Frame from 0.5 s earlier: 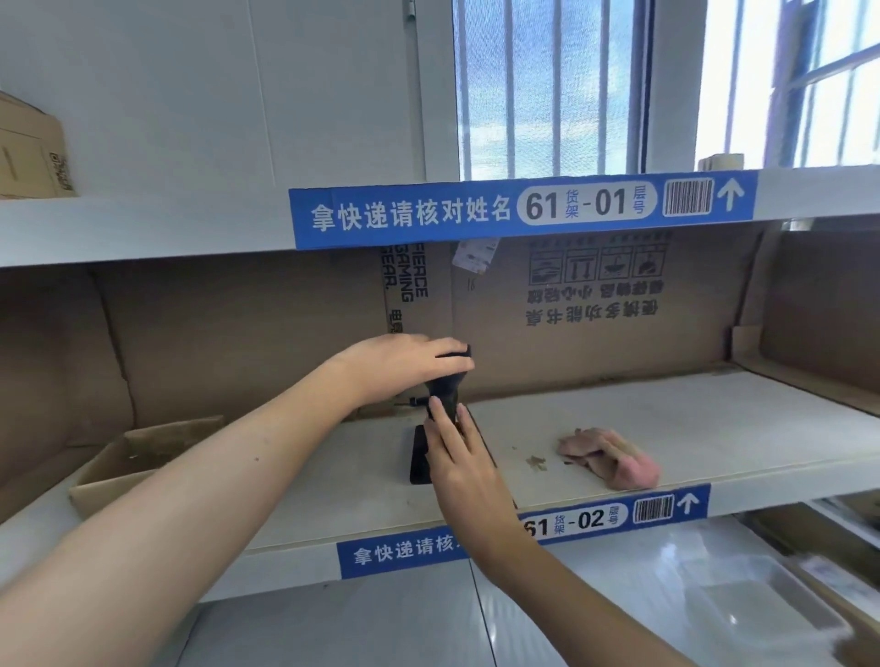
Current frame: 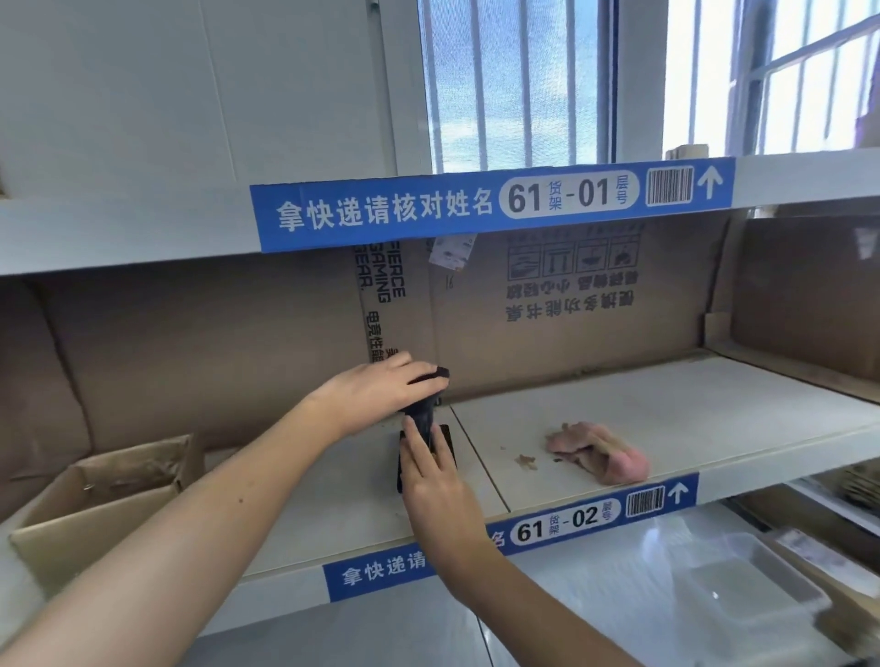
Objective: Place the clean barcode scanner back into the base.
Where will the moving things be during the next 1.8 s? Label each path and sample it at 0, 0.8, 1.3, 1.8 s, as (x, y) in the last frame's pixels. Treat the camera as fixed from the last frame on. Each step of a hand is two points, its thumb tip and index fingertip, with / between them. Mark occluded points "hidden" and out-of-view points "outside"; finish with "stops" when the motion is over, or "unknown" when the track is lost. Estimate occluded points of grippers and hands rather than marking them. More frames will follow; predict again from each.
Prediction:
left hand: (388, 388)/(448, 367) (383, 403)/(437, 360) (357, 428)/(426, 371) (365, 424)/(425, 378)

